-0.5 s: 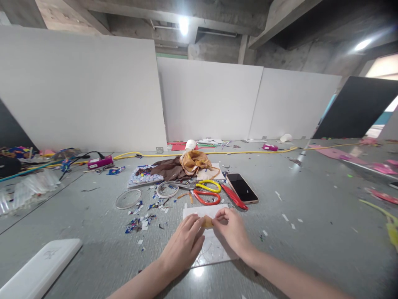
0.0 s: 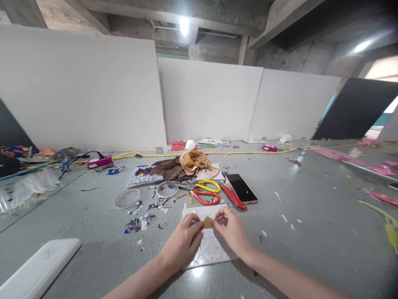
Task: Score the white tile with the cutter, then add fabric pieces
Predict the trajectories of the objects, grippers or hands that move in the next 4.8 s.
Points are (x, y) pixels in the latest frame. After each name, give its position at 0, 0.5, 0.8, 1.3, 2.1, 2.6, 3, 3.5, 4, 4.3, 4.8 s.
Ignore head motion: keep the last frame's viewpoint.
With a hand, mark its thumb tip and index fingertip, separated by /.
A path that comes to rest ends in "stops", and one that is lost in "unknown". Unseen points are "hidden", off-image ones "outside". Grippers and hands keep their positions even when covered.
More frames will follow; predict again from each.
left hand: (201, 233)/(208, 230) (201, 233)/(205, 235) (201, 234)/(205, 236) (200, 234)/(206, 235) (202, 237)/(211, 234) (201, 237)/(211, 232) (200, 234)/(207, 233) (200, 233)/(208, 225) (214, 267)/(214, 221) (215, 274)/(218, 224) (214, 268)/(213, 219)
right hand: (216, 220)/(216, 218) (216, 221)/(216, 218) (216, 221)/(216, 218) (216, 220)/(215, 217) (217, 221)/(215, 218) (216, 220)/(215, 218) (218, 217)/(212, 218) (215, 223)/(208, 229) (218, 213)/(212, 210) stops

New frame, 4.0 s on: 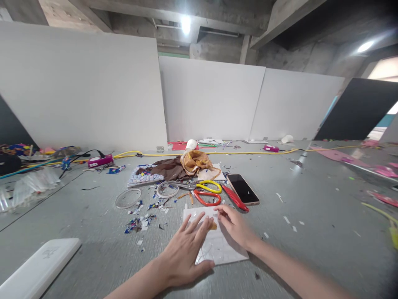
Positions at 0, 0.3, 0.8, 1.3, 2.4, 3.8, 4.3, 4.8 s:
red utility knife: (234, 198) (234, 198) (234, 198) (234, 198) (234, 198) (231, 185) (225, 190) (229, 189)
left hand: (215, 269)/(216, 222) (217, 277)/(220, 225) (216, 270)/(215, 220) (214, 270)/(214, 219) unknown
right hand: (220, 214)/(214, 211) (220, 213)/(214, 211) (220, 214)/(214, 212) (220, 214)/(214, 212) (220, 215)/(213, 214) (233, 190)/(230, 187) (227, 192)/(231, 197) (233, 188)/(231, 197)

